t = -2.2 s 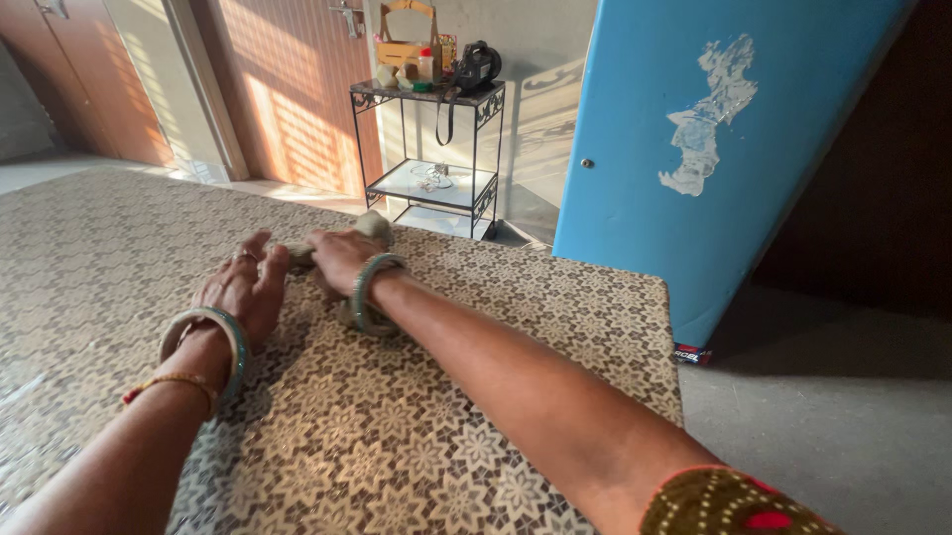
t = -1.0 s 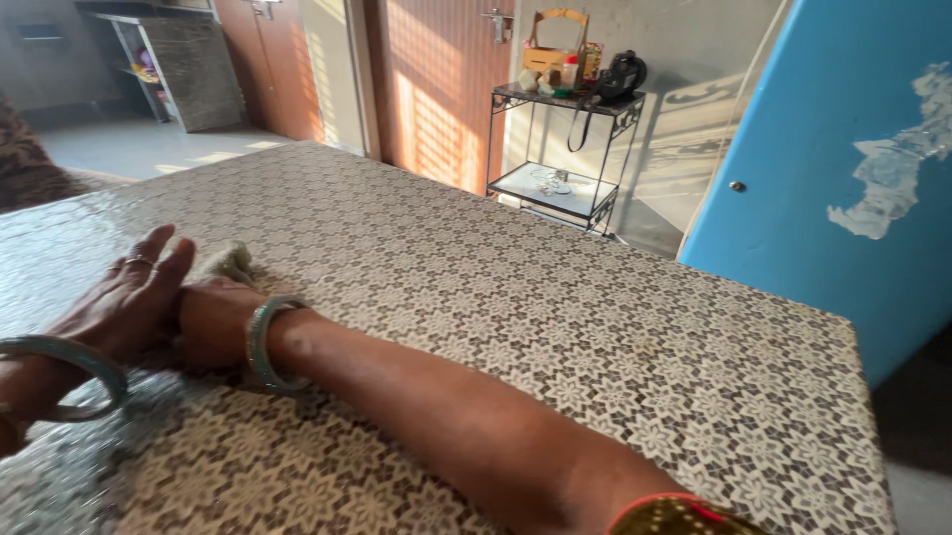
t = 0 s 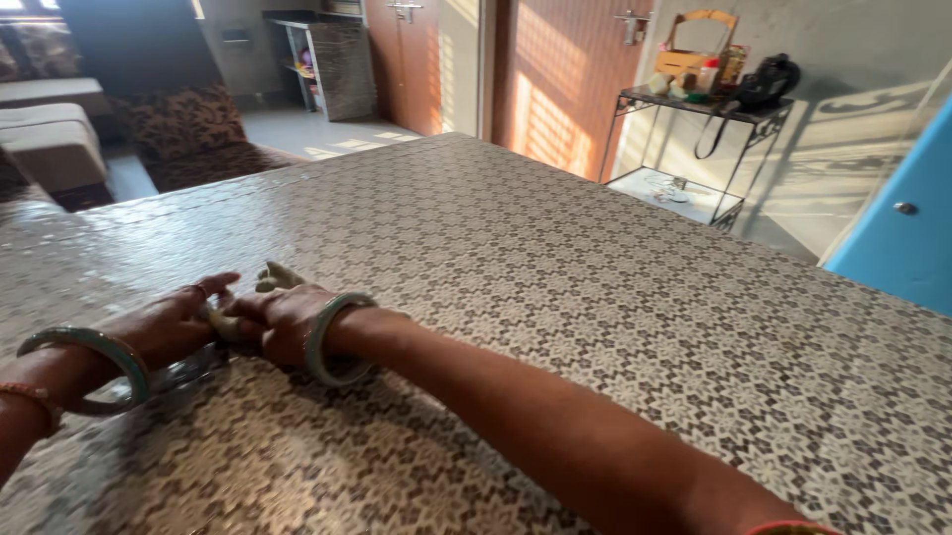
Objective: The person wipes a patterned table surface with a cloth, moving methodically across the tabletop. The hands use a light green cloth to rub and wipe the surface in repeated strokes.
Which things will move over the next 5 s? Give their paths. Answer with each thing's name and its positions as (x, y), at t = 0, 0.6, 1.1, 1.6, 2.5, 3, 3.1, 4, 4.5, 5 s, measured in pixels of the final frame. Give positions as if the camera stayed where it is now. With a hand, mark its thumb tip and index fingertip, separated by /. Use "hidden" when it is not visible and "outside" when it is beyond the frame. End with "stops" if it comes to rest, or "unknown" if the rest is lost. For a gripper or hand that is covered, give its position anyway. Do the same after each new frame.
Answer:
light green cloth: (260, 305) (221, 337) (214, 323) (270, 331) (266, 377) (257, 367) (249, 357) (288, 373) (274, 353) (175, 387)
left hand: (236, 329)/(248, 317) (184, 255)/(203, 269) (161, 256)/(150, 264) (166, 282)/(148, 290) (237, 354)/(234, 366) (254, 339)/(262, 308) (236, 328)/(241, 294) (332, 318)/(341, 285) (300, 316)/(319, 280) (193, 364)/(221, 301)
right hand: (237, 330)/(210, 315) (213, 268)/(254, 257) (255, 308)/(256, 270) (286, 271)/(294, 260) (313, 275)/(320, 276) (310, 259)/(321, 260) (311, 261)/(323, 263) (361, 241)/(367, 257) (330, 327)/(324, 285) (275, 193)/(283, 182)

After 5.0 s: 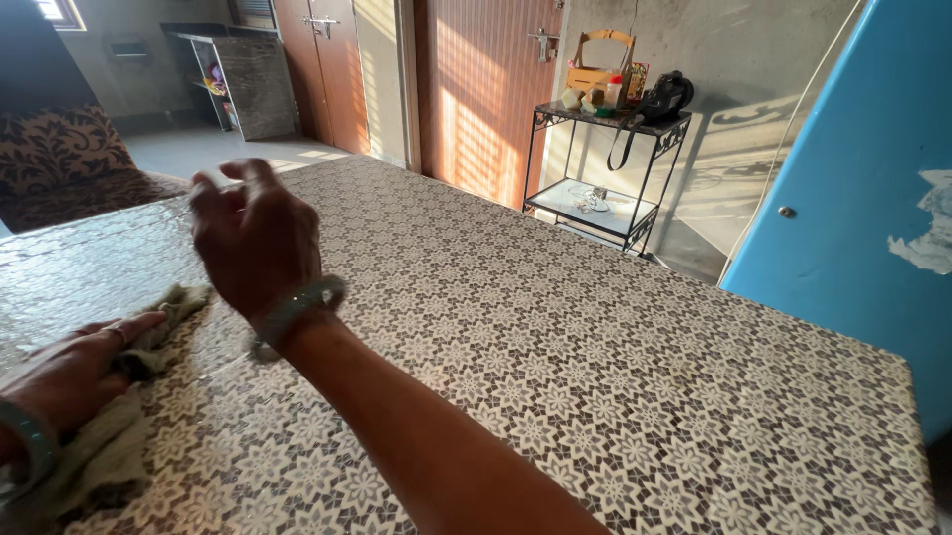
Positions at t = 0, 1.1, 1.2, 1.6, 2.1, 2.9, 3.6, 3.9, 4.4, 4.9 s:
light green cloth: (116, 401) (158, 344) (217, 342) (260, 333) (158, 345) (94, 357) (229, 343) (146, 334) (236, 388) (197, 381)
left hand: (136, 377)/(166, 310) (159, 310)/(189, 270) (243, 300)/(268, 264) (257, 310)/(299, 273) (142, 313)/(184, 275) (113, 324)/(133, 302) (241, 340)/(299, 276) (152, 342)/(181, 279) (300, 332)/(287, 279) (154, 342)/(142, 350)
right hand: (194, 194)/(208, 183) (234, 313)/(258, 296) (252, 292)/(293, 274) (267, 281)/(310, 252) (268, 288)/(303, 266) (293, 277)/(331, 262) (310, 265)/(353, 246) (285, 289)/(322, 260) (289, 272)/(307, 258) (220, 333)/(242, 297)

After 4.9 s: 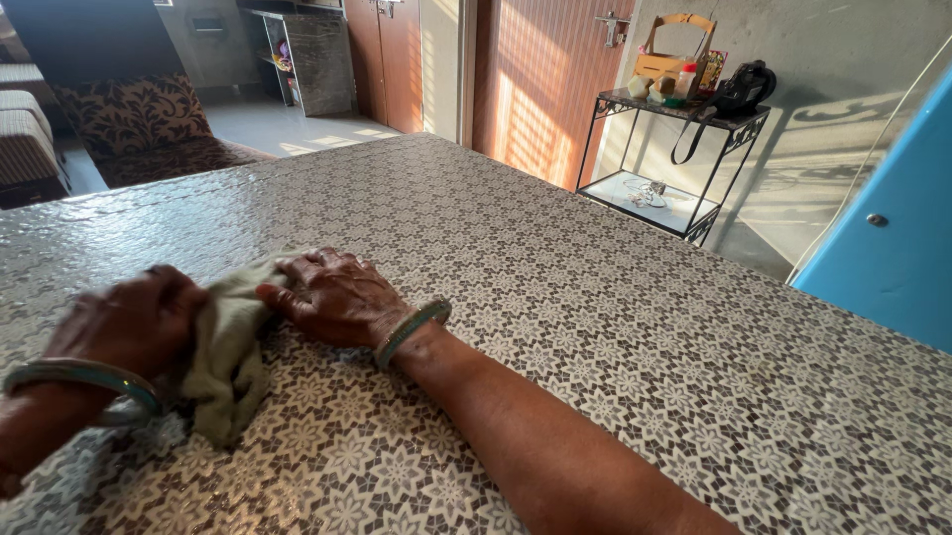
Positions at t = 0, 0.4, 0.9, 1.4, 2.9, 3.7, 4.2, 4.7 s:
light green cloth: (231, 339) (190, 350) (189, 346) (52, 427) outside outside outside outside
left hand: (193, 299)/(181, 307) (79, 296)/(49, 297) (30, 388)/outside outside outside outside outside outside
right hand: (257, 293)/(276, 262) (243, 301)/(254, 261) (135, 348)/(147, 300) outside outside outside outside outside

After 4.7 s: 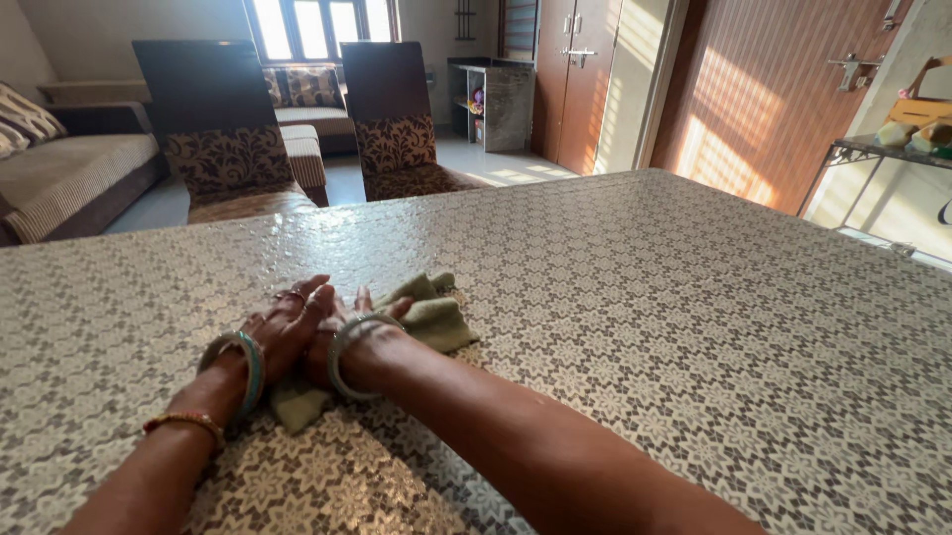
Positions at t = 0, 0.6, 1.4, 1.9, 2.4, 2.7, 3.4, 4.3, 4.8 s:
light green cloth: (379, 339) (396, 386) (359, 353) (404, 399) (356, 337) (369, 341) (461, 374) (488, 410) (594, 374)
left hand: (326, 292)/(319, 277) (305, 262)/(296, 285) (288, 262)/(277, 302) (301, 260)/(290, 291) (294, 260)/(289, 295) (298, 250)/(284, 266) (350, 299)/(332, 280) (365, 351)/(357, 316) (521, 350)/(507, 311)
right hand: (292, 354)/(293, 322) (313, 458)/(319, 392) (302, 341)/(293, 312) (338, 426)/(317, 379) (303, 326)/(303, 281) (306, 337)/(296, 320) (439, 349)/(418, 323) (459, 420)/(424, 376) (585, 366)/(560, 319)

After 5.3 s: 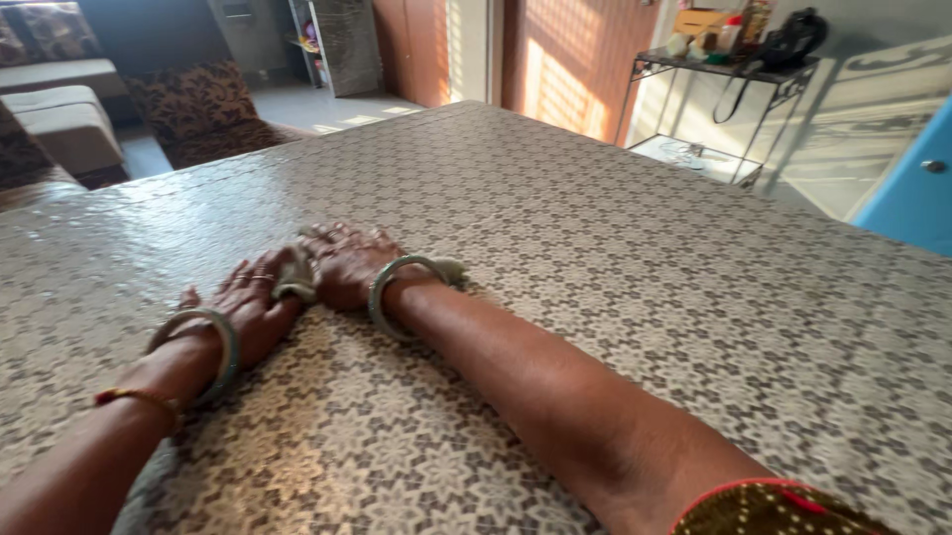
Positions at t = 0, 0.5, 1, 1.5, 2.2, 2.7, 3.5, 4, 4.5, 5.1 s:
light green cloth: (335, 275) (386, 351) (357, 263) (363, 333) (330, 314) (195, 199) (324, 343) (206, 314) (176, 321) (187, 306)
left hand: (304, 297)/(279, 252) (296, 297)/(274, 261) (303, 300)/(278, 265) (299, 297)/(278, 265) (284, 276)/(295, 283) (224, 266)/(216, 269) (325, 353)/(312, 304) (264, 285)/(230, 241) (273, 312)/(271, 276) (262, 275)/(265, 242)
right hand: (302, 281)/(300, 234) (356, 346)/(333, 309) (342, 252)/(337, 225) (331, 334)/(321, 297) (321, 300)/(314, 262) (287, 204)/(275, 184) (298, 254)/(328, 258) (318, 238)/(342, 261) (307, 225)/(317, 270) (307, 218)/(317, 267)

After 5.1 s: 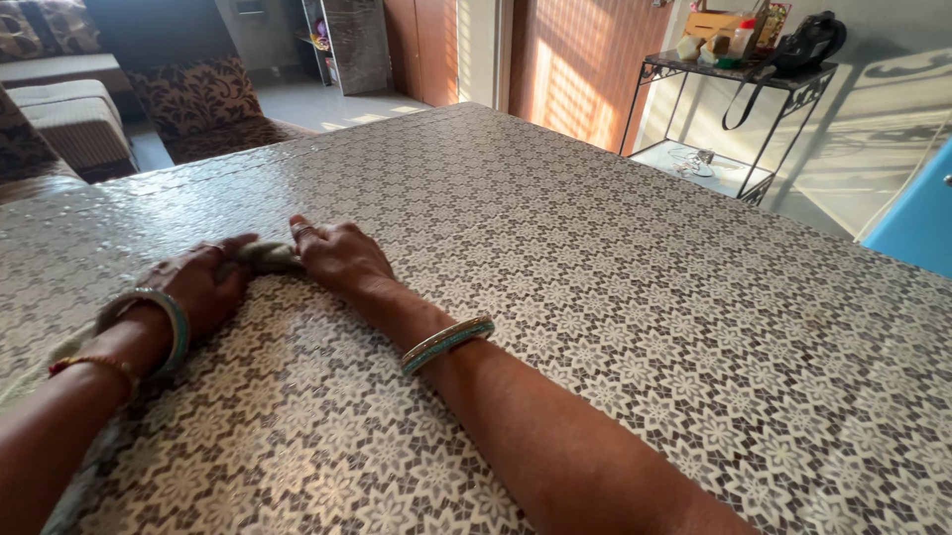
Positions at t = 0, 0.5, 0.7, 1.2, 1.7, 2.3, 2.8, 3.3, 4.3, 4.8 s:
light green cloth: (171, 305) (193, 313) (213, 344) (250, 320) (399, 372) (419, 452) (408, 461) (457, 517) (476, 509) (471, 464)
left hand: (250, 275)/(255, 240) (269, 305)/(292, 258) (304, 328)/(329, 274) (306, 285)/(310, 257) (461, 320)/(469, 294) (355, 409)/(330, 387) (356, 474)/(310, 440) (366, 493)/(320, 458) outside/(355, 491) (377, 448)/(332, 439)
right hand: (298, 220)/(307, 270) (307, 214)/(311, 269) (322, 232)/(324, 255) (380, 240)/(385, 260) (499, 288)/(505, 309) (393, 449)/(419, 382) (389, 427)/(397, 376) (453, 511)/(419, 437) (457, 492)/(422, 469) (456, 443)/(426, 419)

